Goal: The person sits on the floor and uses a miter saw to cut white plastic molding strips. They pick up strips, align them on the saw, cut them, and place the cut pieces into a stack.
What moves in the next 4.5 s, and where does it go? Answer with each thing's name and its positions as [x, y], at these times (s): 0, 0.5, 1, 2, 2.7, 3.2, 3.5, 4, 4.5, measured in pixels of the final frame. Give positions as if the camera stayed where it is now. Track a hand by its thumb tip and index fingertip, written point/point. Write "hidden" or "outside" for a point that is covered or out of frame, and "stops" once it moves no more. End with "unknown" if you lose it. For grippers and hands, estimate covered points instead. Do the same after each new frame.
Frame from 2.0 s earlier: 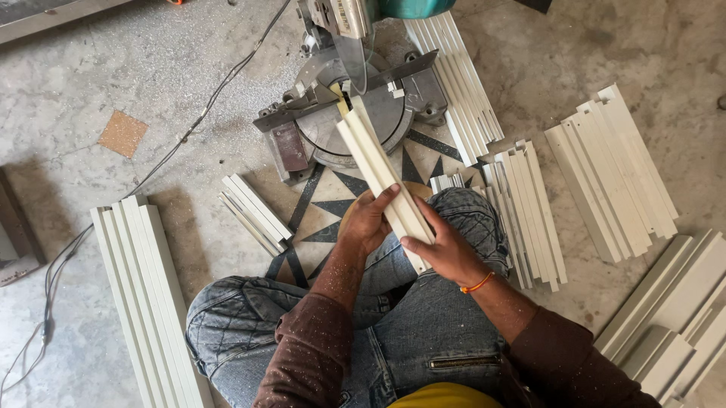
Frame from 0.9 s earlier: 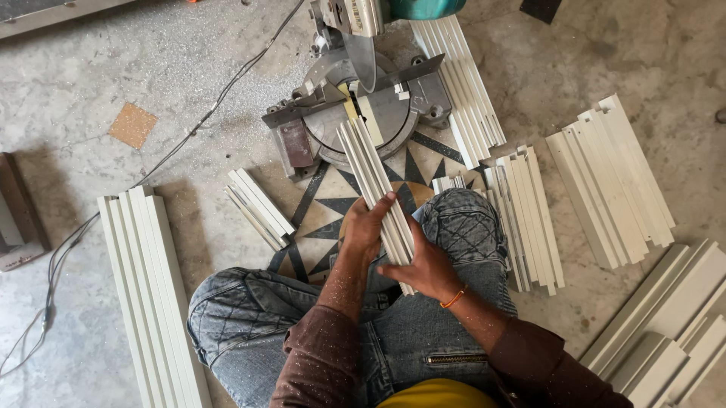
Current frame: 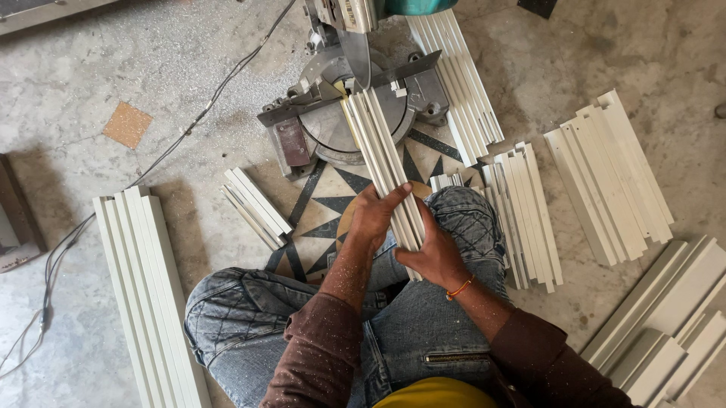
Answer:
left hand: [408, 187]/[400, 189] [407, 188]/[398, 188] [408, 187]/[400, 187] [408, 185]/[399, 186] [409, 190]/[397, 193] [421, 186]/[414, 191] [421, 184]/[414, 188] [419, 184]/[409, 190] [422, 182]/[416, 186]
right hand: [396, 253]/[416, 194] [395, 253]/[416, 196] [396, 252]/[415, 194] [397, 251]/[416, 192] [399, 255]/[417, 197] [405, 250]/[430, 195] stops

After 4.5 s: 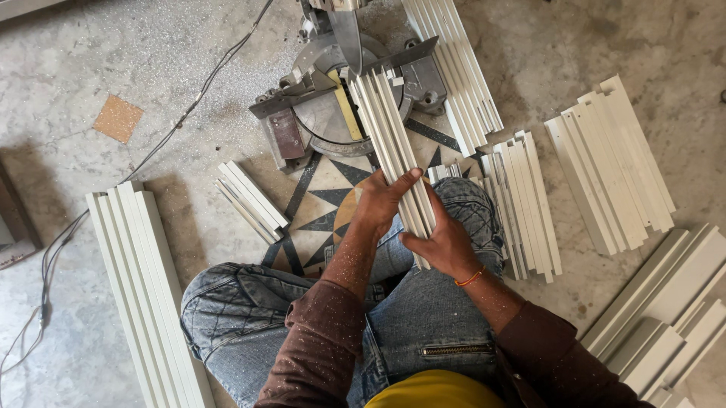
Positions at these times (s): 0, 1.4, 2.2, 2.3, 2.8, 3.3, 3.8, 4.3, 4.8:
white grooved molding strip: [392, 170] [394, 164] [360, 207] [327, 197] [382, 256] [415, 214] [396, 174] [398, 167] [396, 160]
left hand: [417, 172]/[412, 176] [418, 167]/[410, 169] [377, 198]/[380, 197] [355, 209]/[352, 201] [379, 236]/[393, 230] [388, 218]/[365, 184] [420, 195]/[417, 198] [419, 187]/[415, 191] [419, 181]/[415, 183]
right hand: [401, 239]/[426, 181] [403, 232]/[426, 176] [388, 271]/[396, 205] [382, 271]/[388, 211] [424, 303]/[403, 250] [428, 270]/[430, 218] [413, 227]/[419, 184] [413, 218]/[420, 176] [413, 212]/[415, 169]

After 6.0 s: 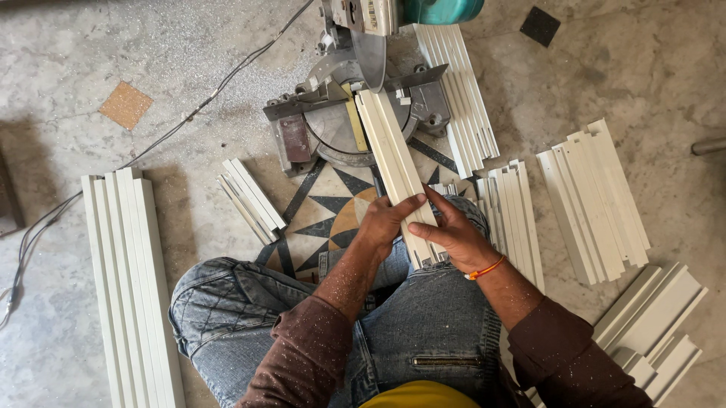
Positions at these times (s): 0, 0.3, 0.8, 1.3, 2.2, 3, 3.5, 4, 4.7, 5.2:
white grooved molding strip: [400, 179] [399, 180] [399, 176] [399, 172] [343, 220] [322, 135] [320, 127] [316, 119] [314, 121] [290, 126]
left hand: [420, 197]/[417, 201] [419, 197]/[416, 201] [419, 195]/[415, 198] [420, 191]/[416, 192] [334, 259]/[331, 233] [269, 172]/[261, 129] [266, 157]/[260, 120] [267, 148]/[257, 109] [257, 148]/[254, 112] [226, 161]/[209, 126]
right hand: [414, 225]/[417, 186] [413, 226]/[415, 187] [413, 224]/[417, 183] [413, 221]/[415, 179] [370, 206]/[359, 202] [342, 122]/[340, 123] [342, 112]/[338, 114] [341, 104]/[338, 106] [338, 106]/[331, 110] [346, 102]/[340, 106]

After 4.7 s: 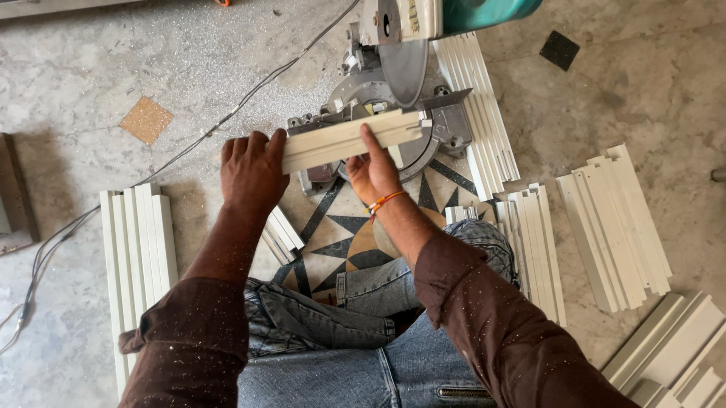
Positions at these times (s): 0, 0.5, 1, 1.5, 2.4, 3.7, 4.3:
white grooved molding strip: [340, 142] [317, 145] [310, 136] [306, 131] [255, 201] [332, 228] [333, 204]
left hand: [282, 167]/[282, 131] [250, 179]/[236, 145] [242, 171]/[228, 134] [239, 165]/[227, 131] [254, 219]/[233, 186] [295, 231]/[290, 218] [295, 215]/[302, 206]
right hand: [366, 127]/[358, 130] [375, 124]/[367, 126] [369, 111]/[360, 116] [368, 106]/[358, 110] [300, 164]/[298, 165] [400, 219]/[390, 217] [384, 193]/[375, 188]

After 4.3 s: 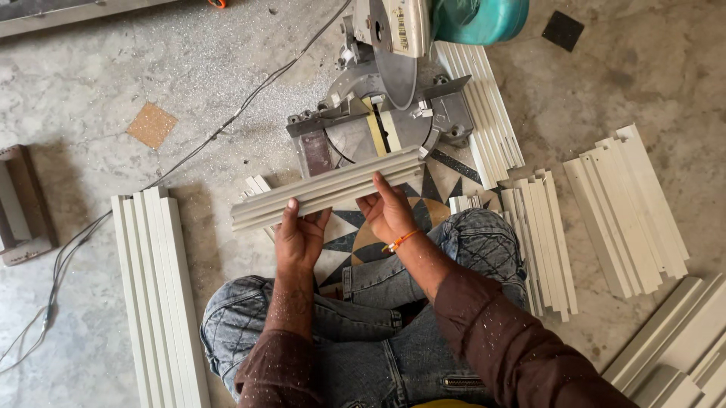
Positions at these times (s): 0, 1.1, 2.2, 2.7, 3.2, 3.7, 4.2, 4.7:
white grooved molding strip: [329, 189] [316, 145] [289, 149] [289, 143] [290, 137] [290, 154] [405, 248] outside
left hand: [292, 201]/[299, 192] [272, 153]/[273, 149] [225, 162]/[228, 159] [225, 156]/[227, 151] [223, 149]/[228, 149] [229, 161]/[230, 161] [365, 251]/[365, 241] [516, 313]/[521, 308]
right hand: [378, 176]/[370, 172] [371, 127]/[363, 126] [372, 128]/[359, 127] [376, 119]/[362, 118] [374, 108]/[362, 109] [373, 132]/[362, 135] [441, 270]/[429, 239] [720, 283]/[724, 248]

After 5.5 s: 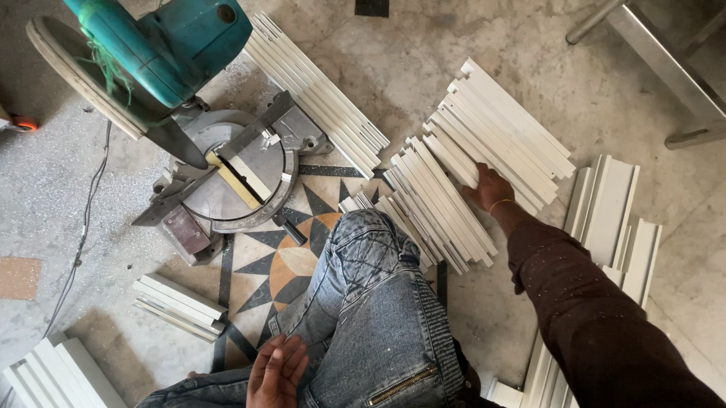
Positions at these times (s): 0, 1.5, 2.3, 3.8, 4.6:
white grooved molding strip: [451, 156] [463, 177] stops
white grooved molding strip: [482, 159] [479, 159] [301, 288] [242, 278] [241, 277]
left hand: [275, 349]/[281, 339] [276, 339]/[283, 329] [331, 297]/[325, 279] [278, 287]/[282, 272] [277, 287]/[279, 272]
right hand: [464, 190]/[481, 166] [502, 212]/[520, 190] [366, 347]/[364, 296] [291, 340]/[286, 274] [290, 340]/[285, 273]

